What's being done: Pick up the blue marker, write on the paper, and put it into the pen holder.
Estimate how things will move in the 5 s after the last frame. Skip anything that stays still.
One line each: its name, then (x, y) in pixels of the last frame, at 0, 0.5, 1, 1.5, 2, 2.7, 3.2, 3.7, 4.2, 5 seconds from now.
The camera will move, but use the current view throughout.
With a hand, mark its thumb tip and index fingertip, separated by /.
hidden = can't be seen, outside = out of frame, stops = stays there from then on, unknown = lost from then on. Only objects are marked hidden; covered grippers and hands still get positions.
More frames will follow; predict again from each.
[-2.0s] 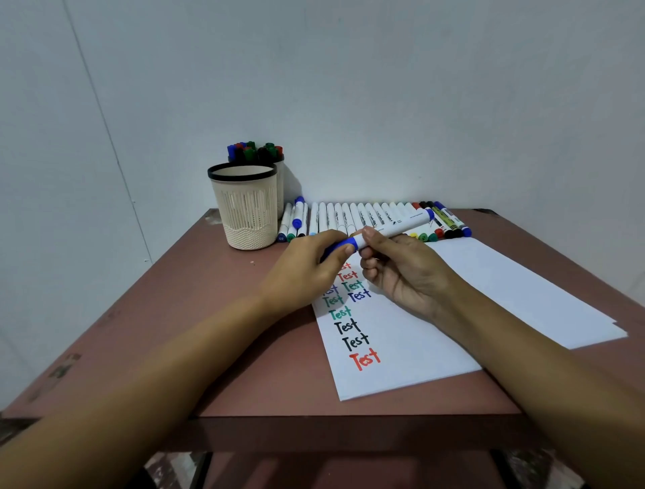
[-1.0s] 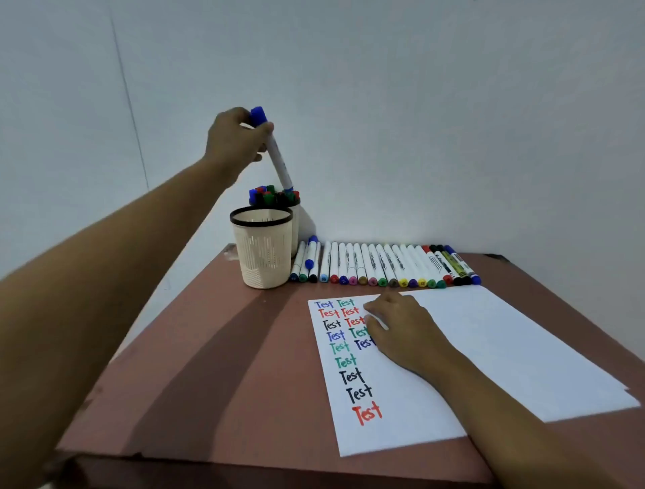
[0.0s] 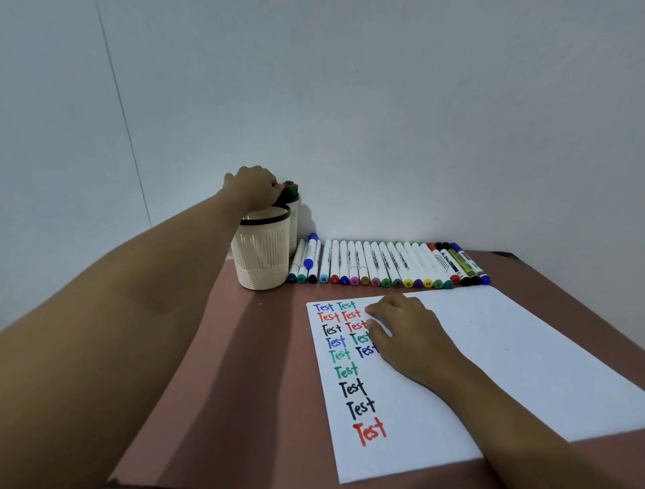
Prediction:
white marker with blue cap: (310, 250) (310, 250) (310, 250) (308, 249) (319, 238) (358, 294) (366, 295) (368, 294) (408, 291) (401, 308)
blue marker cap: (308, 263) (308, 263) (308, 263) hidden hidden hidden hidden hidden hidden (306, 291)
left hand: (278, 180)/(266, 193) (313, 168)/(314, 158) (322, 308)/(326, 296) (321, 305)/(325, 300) (319, 306)/(329, 295) (340, 308)/(336, 288) (353, 308)/(346, 292) (349, 308)/(356, 293) (294, 285)/(303, 273) (314, 299)/(310, 286)
right hand: (365, 310)/(361, 294) (368, 312)/(362, 297) (364, 316)/(366, 310) (308, 255)/(303, 242) (321, 245)/(319, 244) (372, 287)/(363, 280) (363, 283)/(356, 302) (364, 283)/(356, 299) (395, 277)/(401, 285) (368, 321)/(376, 328)

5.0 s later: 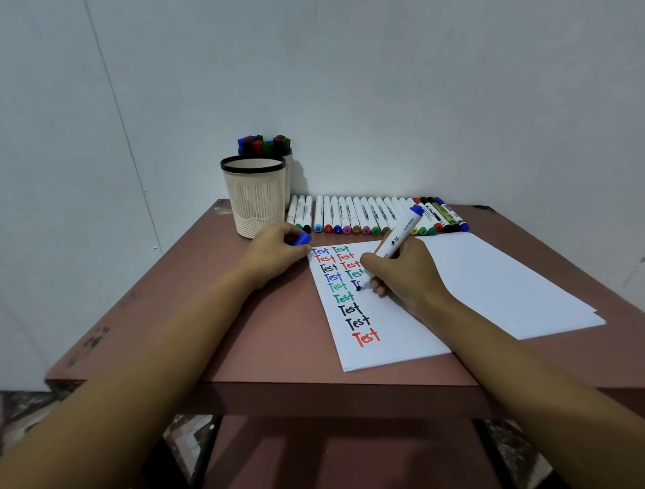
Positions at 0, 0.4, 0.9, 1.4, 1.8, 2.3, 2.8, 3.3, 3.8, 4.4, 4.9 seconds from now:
white marker with blue cap: (391, 245) (392, 244) (393, 244) (399, 240) (397, 242) (396, 241) (411, 236) (404, 224) (385, 228) (380, 223) (294, 126)
blue marker cap: (302, 240) (303, 241) (304, 241) (303, 241) (304, 241) (304, 241) (306, 239) (334, 242) (343, 242) (340, 226) (267, 113)
left hand: (311, 244)/(307, 234) (310, 245)/(308, 234) (310, 244)/(309, 235) (310, 245)/(309, 236) (311, 245)/(310, 236) (311, 245)/(309, 235) (311, 239)/(312, 228) (340, 245)/(342, 230) (352, 244)/(351, 237) (346, 226)/(349, 222) (279, 107)/(276, 113)
right hand: (362, 258)/(369, 263) (363, 255)/(378, 261) (365, 256)/(385, 260) (372, 250)/(390, 256) (370, 251)/(390, 257) (374, 248)/(392, 256) (380, 241)/(393, 249) (379, 220)/(378, 223) (363, 223)/(359, 235) (370, 210)/(360, 226) (359, 260)/(360, 247)

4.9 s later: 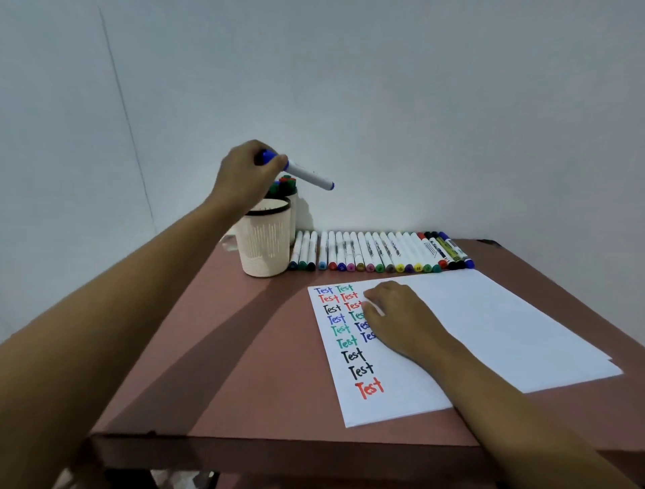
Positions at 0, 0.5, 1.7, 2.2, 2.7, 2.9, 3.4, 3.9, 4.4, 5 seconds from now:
white marker with blue cap: (297, 172) (277, 159) (285, 171) (285, 177) (286, 183) (284, 182) (285, 173) (274, 167) (279, 175) (278, 176)
blue marker cap: (272, 159) (262, 141) (280, 147) (282, 158) (284, 169) (281, 167) (282, 154) (268, 147) (279, 170) (277, 168)
left hand: (284, 154)/(281, 160) (266, 138)/(256, 142) (283, 154)/(277, 140) (276, 157)/(279, 152) (278, 162)/(282, 158) (275, 161)/(275, 160) (276, 149)/(278, 146) (262, 142)/(264, 139) (269, 162)/(275, 162) (262, 182)/(262, 184)

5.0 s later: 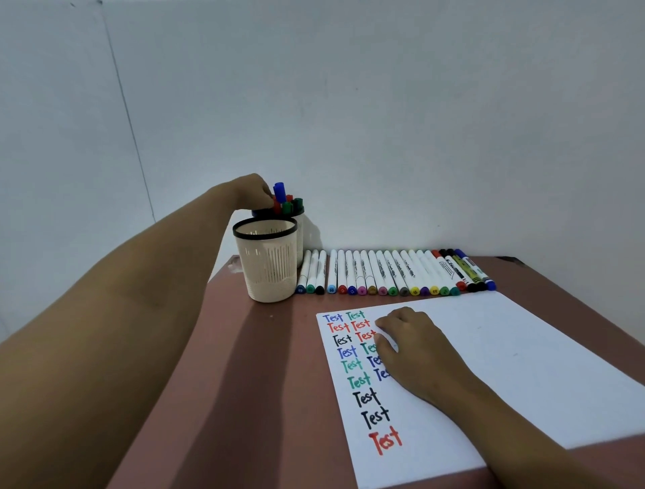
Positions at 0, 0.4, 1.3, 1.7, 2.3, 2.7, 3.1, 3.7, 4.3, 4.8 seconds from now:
blue marker with colorful label: (476, 269) (476, 269) (476, 269) (476, 269) (476, 269) (476, 269) (476, 269) (476, 267) (476, 264) (436, 258)
blue marker cap: hidden hidden hidden hidden hidden hidden hidden hidden (462, 255) (393, 260)
left hand: (268, 203)/(268, 205) (269, 197)/(271, 193) (272, 175)/(269, 165) (274, 181)/(273, 184) (276, 187)/(272, 193) (244, 154)/(252, 155) (338, 235)/(348, 232) (351, 309)/(349, 302) (352, 307)/(352, 298) (351, 296)/(349, 266)
right hand: (372, 325)/(370, 303) (372, 325)/(370, 303) (372, 324)/(370, 302) (373, 324)/(370, 303) (373, 324)/(371, 303) (373, 325)/(371, 305) (375, 327)/(373, 308) (441, 265)/(434, 271) (499, 281)/(501, 277) (481, 253)/(470, 257)

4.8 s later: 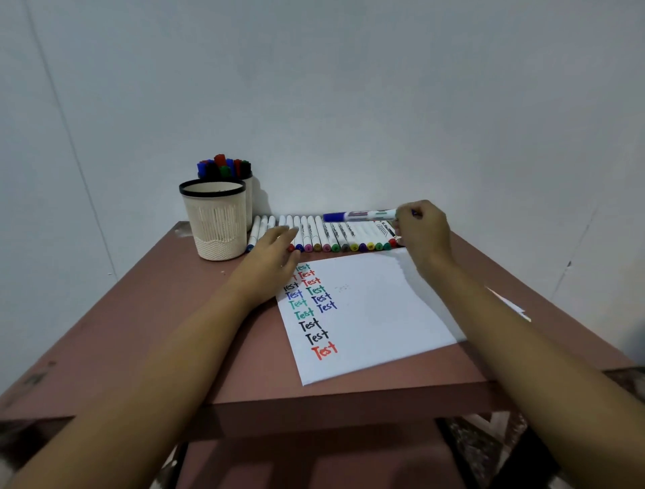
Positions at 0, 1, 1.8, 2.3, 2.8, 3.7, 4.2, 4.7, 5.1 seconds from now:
blue marker with colorful label: (370, 215) (346, 246) (374, 247) (351, 259) stops
blue marker cap: (334, 217) hidden (274, 245) (280, 255) stops
left hand: (297, 249)/(295, 224) (323, 259)/(308, 261) (275, 247)/(285, 240) (292, 264)/(283, 243) (291, 263)/(287, 251) stops
right hand: (405, 208)/(396, 212) (330, 241)/(329, 255) (338, 241)/(342, 260) (325, 282)/(332, 287) (323, 282)/(331, 287) (325, 280)/(333, 288) (331, 277)/(340, 283) (329, 278)/(339, 287) (333, 273)/(348, 280)

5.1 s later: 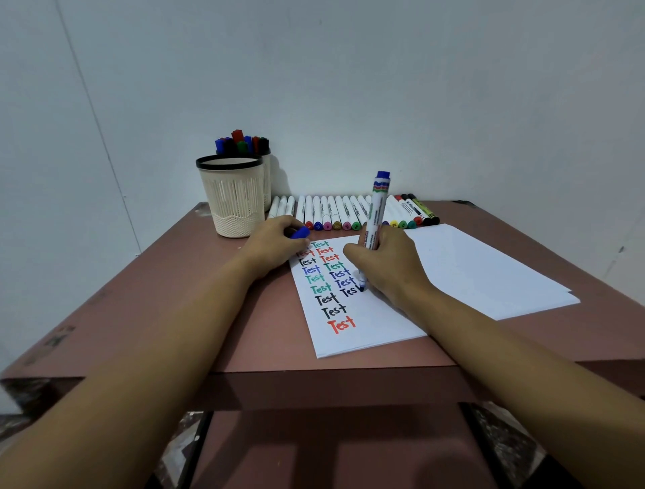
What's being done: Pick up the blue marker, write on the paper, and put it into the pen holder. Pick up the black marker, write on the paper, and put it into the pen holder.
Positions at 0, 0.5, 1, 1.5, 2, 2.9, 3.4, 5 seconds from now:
blue marker with colorful label: (373, 228) (379, 228) (413, 212) (383, 218) (381, 219) (208, 105) (237, 159) (237, 164)
blue marker cap: (300, 233) (299, 231) (322, 227) (336, 230) (340, 230) (189, 64) (237, 158) (237, 159)
left hand: (310, 238)/(308, 228) (310, 233)/(306, 226) (329, 229)/(325, 210) (343, 232)/(345, 218) (350, 228)/(351, 234) (196, 79)/(192, 65) (237, 157)/(240, 140) (321, 241)/(319, 235)
right hand: (353, 246)/(369, 253) (356, 243)/(369, 252) (374, 215)/(374, 219) (352, 214)/(353, 225) (353, 214)/(359, 228) (367, 235)/(360, 247) (366, 237)/(357, 245) (437, 218)/(432, 216)

